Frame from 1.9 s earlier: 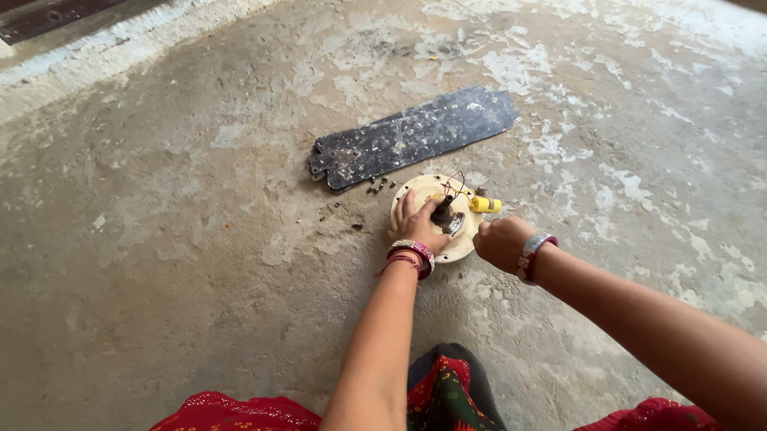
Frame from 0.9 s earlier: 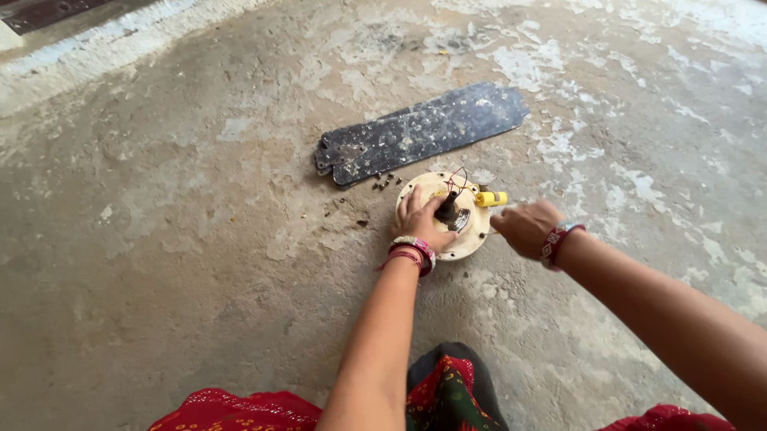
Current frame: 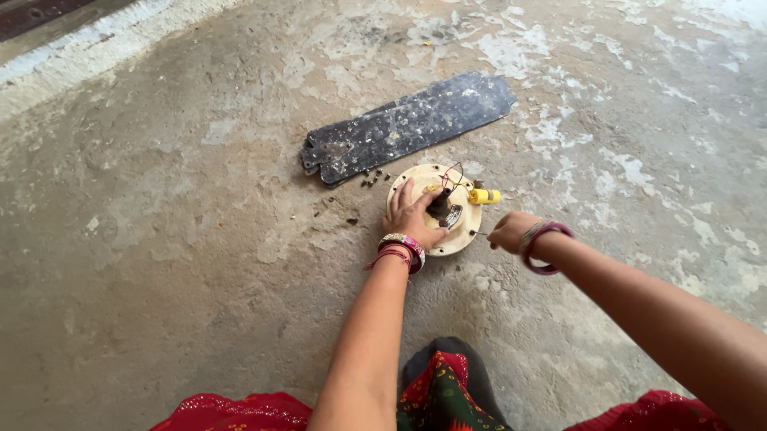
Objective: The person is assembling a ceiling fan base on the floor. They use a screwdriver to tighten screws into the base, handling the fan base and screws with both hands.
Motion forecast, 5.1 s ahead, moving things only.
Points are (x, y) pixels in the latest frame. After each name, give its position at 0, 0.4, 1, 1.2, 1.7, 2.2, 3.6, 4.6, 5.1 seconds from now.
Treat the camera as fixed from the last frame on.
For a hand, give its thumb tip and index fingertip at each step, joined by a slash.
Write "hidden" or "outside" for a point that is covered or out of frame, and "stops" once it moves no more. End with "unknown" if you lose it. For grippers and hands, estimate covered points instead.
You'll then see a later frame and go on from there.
yellow-handled screwdriver: (487, 235) (498, 217) (485, 229) (485, 225) (477, 233) (480, 234) hidden (477, 231) (482, 229)
right hand: (486, 237)/(489, 249) (497, 214)/(499, 218) (500, 221)/(507, 225) (497, 217)/(507, 221) (492, 232)/(504, 233) (493, 237)/(505, 247) (491, 228)/(498, 227) (496, 235)/(502, 239) (483, 231)/(505, 248)

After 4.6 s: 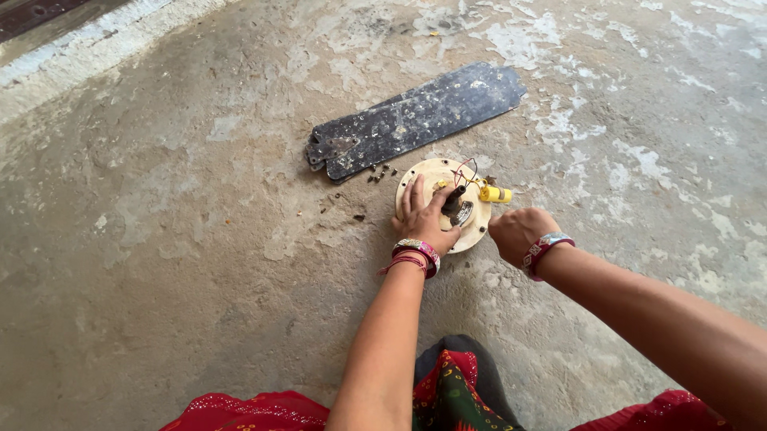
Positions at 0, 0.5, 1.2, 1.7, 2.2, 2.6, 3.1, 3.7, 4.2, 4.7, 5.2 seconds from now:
yellow-handled screwdriver: (489, 226) (495, 224) (492, 216) (494, 222) (495, 229) (498, 222) hidden hidden hidden (551, 110) (502, 206)
left hand: (457, 234)/(453, 190) (457, 233)/(445, 189) (454, 231)/(440, 189) (453, 234)/(446, 191) (457, 234)/(450, 190) (461, 231)/(447, 188) (454, 235)/(443, 191) (455, 235)/(454, 192) (460, 232)/(444, 193) (362, 172)/(366, 162) (348, 178)/(349, 170)
right hand: (509, 230)/(515, 235) (496, 226)/(518, 243) (507, 213)/(511, 213) (504, 226)/(512, 228) (513, 233)/(517, 241) (507, 223)/(508, 231) (504, 223)/(516, 225) (502, 236)/(507, 244) (499, 230)/(503, 235) (553, 118)/(555, 120) (497, 206)/(500, 204)

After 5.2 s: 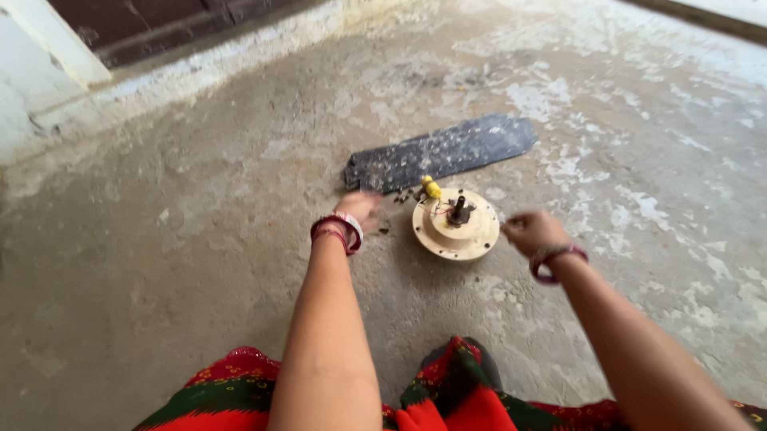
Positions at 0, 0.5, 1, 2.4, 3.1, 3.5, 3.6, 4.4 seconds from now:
yellow-handled screwdriver: (505, 224) (512, 207) (493, 211) (491, 202) (536, 214) (503, 229) (496, 232) (499, 235)
left hand: (374, 193)/(375, 188) (357, 223)/(358, 214) (362, 210)/(362, 207) (478, 210)/(473, 206) (418, 238)/(414, 241) (438, 254)/(433, 259) (434, 252)/(430, 257) (430, 251)/(423, 251)
right hand: (500, 222)/(503, 223) (511, 211)/(514, 212) (494, 218)/(498, 215) (477, 209)/(476, 214) (516, 221)/(518, 224) (486, 241)/(488, 242) (481, 247)/(483, 247) (482, 248)/(485, 245)

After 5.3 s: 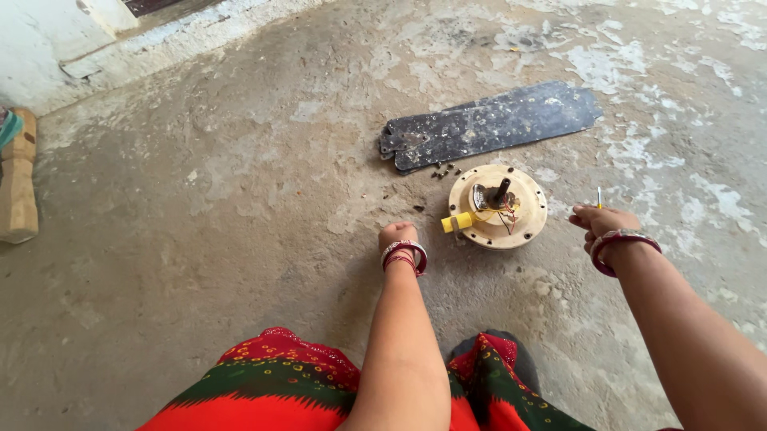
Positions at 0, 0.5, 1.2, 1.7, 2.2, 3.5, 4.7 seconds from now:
yellow-handled screwdriver: (600, 205) (585, 203) (583, 198) (559, 188) (564, 192) (549, 218) (558, 197)
small dark screw: (418, 208) (418, 208) (429, 186) (531, 196) (537, 209) (527, 235) (526, 235)
left hand: (410, 231)/(411, 225) (412, 206)/(416, 198) (431, 189)/(425, 189) (525, 198)/(522, 195) (534, 209)/(529, 203) (487, 193)/(468, 186) (496, 202)/(469, 188)
right hand: (577, 207)/(577, 213) (565, 205)/(561, 210) (564, 201)/(561, 205) (534, 200)/(535, 197) (542, 209)/(542, 205) (532, 233)/(537, 230) (545, 205)/(552, 208)

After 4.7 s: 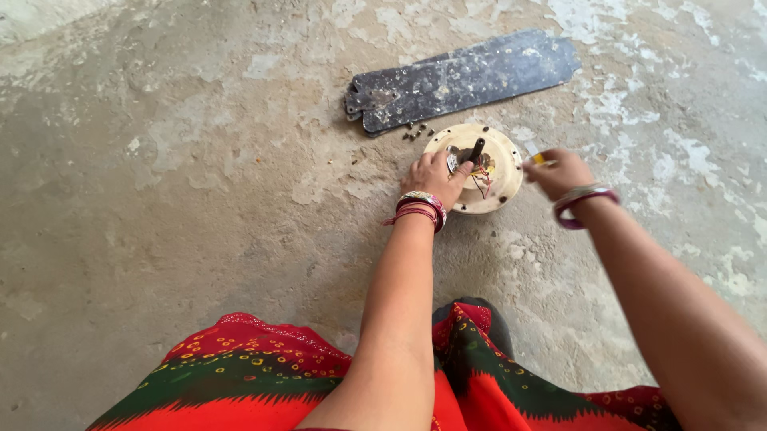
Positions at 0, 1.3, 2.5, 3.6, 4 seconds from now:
yellow-handled screwdriver: (537, 159) (520, 184) (515, 190) (514, 189) (520, 185)
left hand: (472, 166)/(444, 152) (463, 202)/(445, 153) stops
right hand: (523, 168)/(530, 171) (534, 180)/(525, 176) (516, 200)/(526, 181) (520, 180)/(536, 181) (529, 186)/(537, 182)

